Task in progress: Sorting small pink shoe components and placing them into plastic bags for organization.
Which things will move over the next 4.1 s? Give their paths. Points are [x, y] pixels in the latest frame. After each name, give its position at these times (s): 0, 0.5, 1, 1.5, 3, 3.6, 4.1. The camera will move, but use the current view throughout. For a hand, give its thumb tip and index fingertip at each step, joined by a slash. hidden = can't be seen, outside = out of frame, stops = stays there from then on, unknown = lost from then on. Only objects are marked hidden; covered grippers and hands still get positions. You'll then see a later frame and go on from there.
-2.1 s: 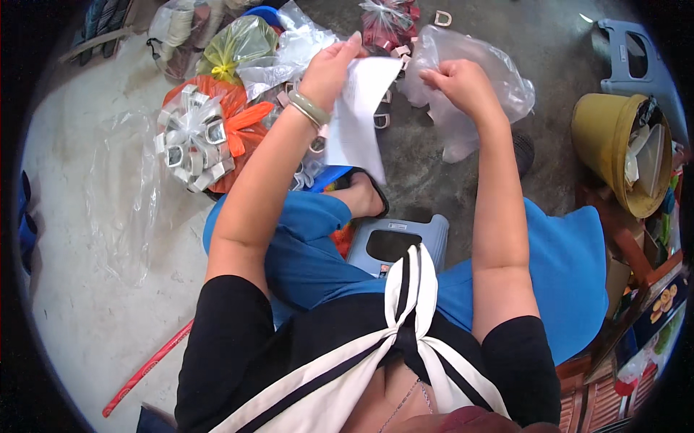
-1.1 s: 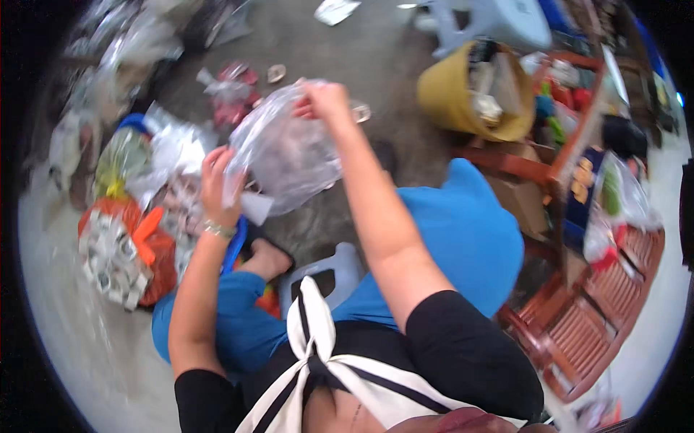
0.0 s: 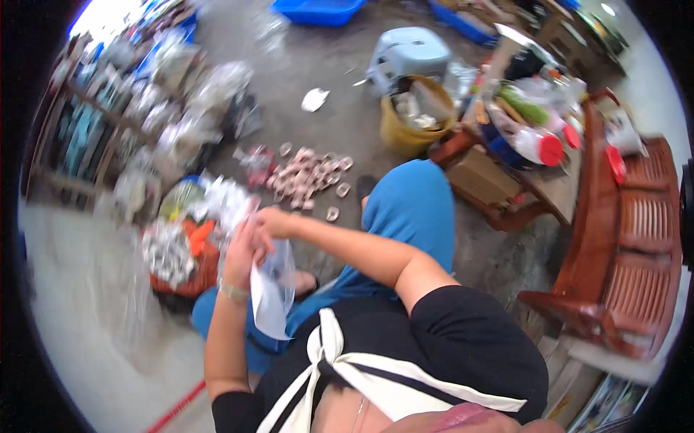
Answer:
clear plastic bag: [278, 271] [240, 243] [264, 269] [343, 232] [382, 267] [371, 254] [371, 245]
white paper sheet: [267, 301] [304, 322] [265, 358] [311, 334] [346, 315] [354, 328] [351, 310]
pink buckle: hidden hidden hidden hidden [354, 252] [374, 226] [374, 221]
pink buckle: hidden hidden hidden hidden hidden [367, 163] [334, 210]
left hand: [248, 221]/[251, 206] [270, 224]/[277, 208] [216, 254]/[228, 233] [331, 269]/[328, 280] [328, 256]/[328, 248] [345, 267]/[335, 263] [311, 233]/[344, 244]
right hand: [256, 237]/[250, 235] [298, 194]/[293, 195] [262, 285]/[252, 275] [392, 242]/[375, 233] [361, 258]/[344, 262] [355, 172]/[364, 166] [340, 210]/[328, 206]

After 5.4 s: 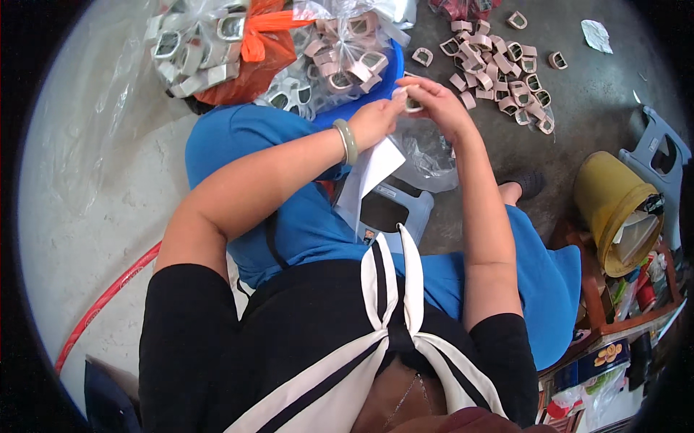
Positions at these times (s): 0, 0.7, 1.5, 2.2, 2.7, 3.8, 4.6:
clear plastic bag: [427, 157] [444, 147] [439, 157] [440, 160] [431, 165] [436, 130] [449, 111]
white paper sheet: [369, 179] [386, 184] [389, 203] [396, 182] [393, 203] [370, 188] [352, 203]
pink buckle: [409, 99] [462, 77] hidden hidden hidden hidden hidden
pink buckle: hidden hidden [468, 69] [430, 140] hidden hidden hidden
left hand: [402, 102]/[400, 119] [406, 120]/[415, 123] [414, 138]/[422, 138] [407, 118]/[413, 132] [422, 148]/[417, 155] [414, 111]/[428, 95] [434, 144]/[447, 114]
right hand: [410, 92]/[400, 84] [461, 84]/[458, 73] [454, 90]/[455, 88] [430, 155]/[417, 146] [413, 99]/[407, 91] [442, 95]/[444, 86] [516, 96]/[523, 83]

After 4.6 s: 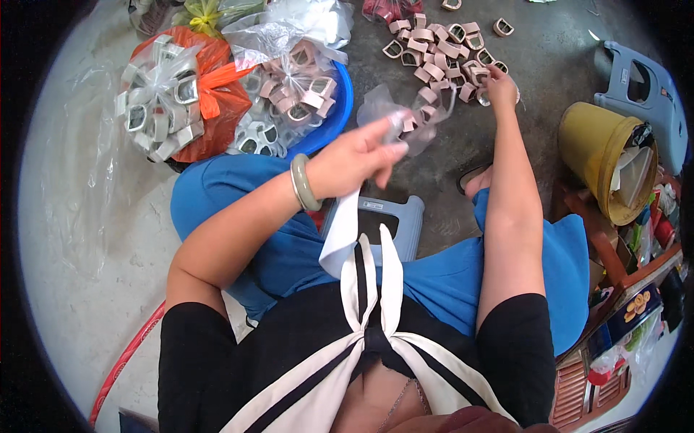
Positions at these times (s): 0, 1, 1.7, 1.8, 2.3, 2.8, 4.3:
clear plastic bag: [410, 117] [395, 121] stops
white paper sheet: [342, 229] [337, 209] [336, 218] [338, 214] [340, 204] [335, 210] [346, 203]
pink buckle: hidden hidden [471, 112] [477, 113] [427, 82] hidden hidden
left hand: [403, 153]/[410, 120] [369, 117]/[368, 100] [371, 126]/[371, 106] [374, 123]/[374, 103] [360, 112]/[358, 97] [366, 122]/[370, 106] [369, 123]/[364, 109]
right hand: [482, 79]/[484, 64] [452, 85]/[464, 81] [470, 99]/[487, 93] [477, 99]/[488, 94] [424, 81]/[423, 81] [454, 85]/[459, 81] [482, 69]/[487, 67]

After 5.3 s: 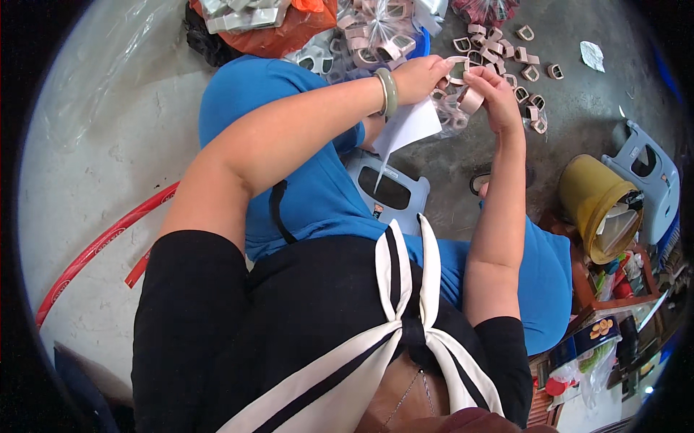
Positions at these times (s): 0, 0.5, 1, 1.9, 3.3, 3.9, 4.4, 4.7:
clear plastic bag: [449, 111] [444, 114] [435, 119] [416, 108] [427, 106] [426, 108] [427, 112] [431, 107]
white paper sheet: [408, 128] [395, 130] [391, 136] [336, 154] [335, 170] [328, 174] [341, 164] [339, 169]
pink buckles: [463, 80] [454, 84] [442, 81] hidden hidden hidden hidden hidden
pink buckles: hidden hidden hidden hidden [478, 95] [477, 81] [434, 93] hidden
left hand: [451, 64]/[447, 78] [444, 70]/[431, 87] [436, 78]/[436, 77] [405, 70]/[413, 77] [400, 86]/[408, 87] [398, 94]/[407, 86] [401, 79]/[409, 72] [405, 84]/[413, 79]
right hand: [469, 75]/[464, 76] [460, 68]/[444, 65] [446, 69]/[440, 58] [441, 98]/[444, 98] [471, 95]/[482, 91] [465, 79]/[486, 79] [443, 102]/[435, 90] [454, 74]/[469, 76]

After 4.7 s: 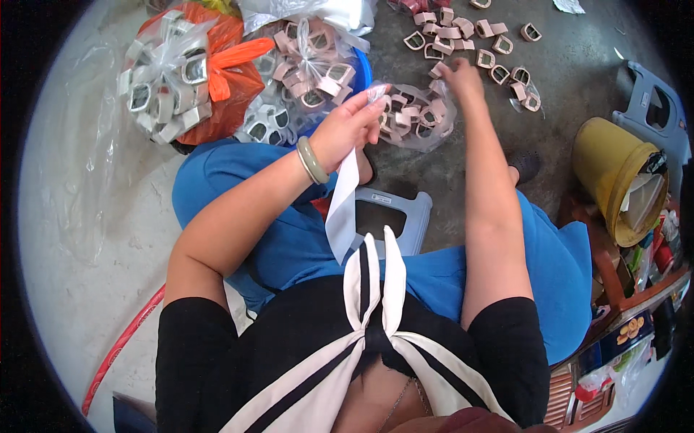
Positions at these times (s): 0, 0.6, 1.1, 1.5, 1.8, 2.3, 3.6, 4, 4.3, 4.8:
clear plastic bag: [416, 117] [415, 115] [417, 115] [403, 116] [405, 110] [405, 107] [402, 112] [398, 113] [404, 113] [407, 119]
white paper sheet: [343, 204] [339, 200] [345, 199] [340, 193] [333, 198] [330, 201] [330, 199] [326, 201] [331, 204] [344, 197]
pink buckle: [531, 102] [531, 102] [531, 102] [531, 102] [540, 108] [548, 114] hidden hidden hidden hidden
pink buckle: [520, 76] [520, 76] [520, 76] [520, 76] [520, 76] [520, 76] [520, 76] [511, 74] [500, 72] [404, 103]
pink buckle: [499, 74] [499, 74] [499, 74] [499, 74] [499, 74] [499, 74] [499, 74] [499, 74] [488, 75] [398, 110]
left hand: [382, 103]/[392, 92] [379, 100]/[390, 91] [384, 98]/[393, 88] [365, 88]/[375, 80] [366, 94]/[375, 85] [361, 97]/[372, 89] [357, 98]/[368, 87] [355, 102]/[366, 91] [359, 101]/[371, 93] [366, 94]/[374, 85]
right hand: [439, 65]/[456, 63] [443, 84]/[448, 65] [441, 83]/[450, 75] [390, 116]/[389, 114] [503, 72]/[518, 73] [540, 109]/[549, 120] [481, 69]/[486, 57] [509, 82]/[514, 71] [487, 84]/[497, 70] [415, 103]/[403, 97]

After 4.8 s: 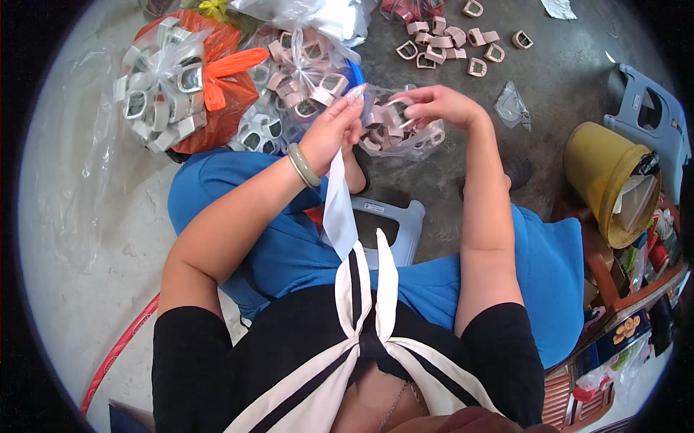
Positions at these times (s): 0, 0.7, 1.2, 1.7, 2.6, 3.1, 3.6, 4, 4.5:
clear plastic bag: [401, 128] [404, 128] [402, 133] [403, 125] [400, 126] [402, 127] [406, 126] [406, 138] [407, 142]
white paper sheet: [338, 206] [340, 216] [348, 206] [337, 214] [338, 215] [339, 218] [342, 215] [360, 189] [362, 181]
pink buckle: [494, 53] [481, 59] hidden hidden hidden hidden hidden hidden hidden
pink buckle: hidden hidden hidden [428, 43] [426, 43] [425, 51] [423, 49] [384, 102] [385, 109]
left hand: [361, 103]/[369, 94] [366, 112]/[376, 103] [368, 103]/[376, 95] [364, 111]/[374, 112] [364, 117]/[375, 116] [366, 118]/[379, 119] [364, 111]/[375, 122] [366, 85]/[385, 112] [380, 95]/[378, 114]
right hand: [409, 112]/[397, 106] [495, 52]/[488, 45] [396, 107]/[392, 103] [441, 71]/[452, 52] [403, 56]/[441, 39] [422, 61]/[432, 43] [420, 54]/[433, 40] [386, 121]/[374, 92] [392, 120]/[377, 93]

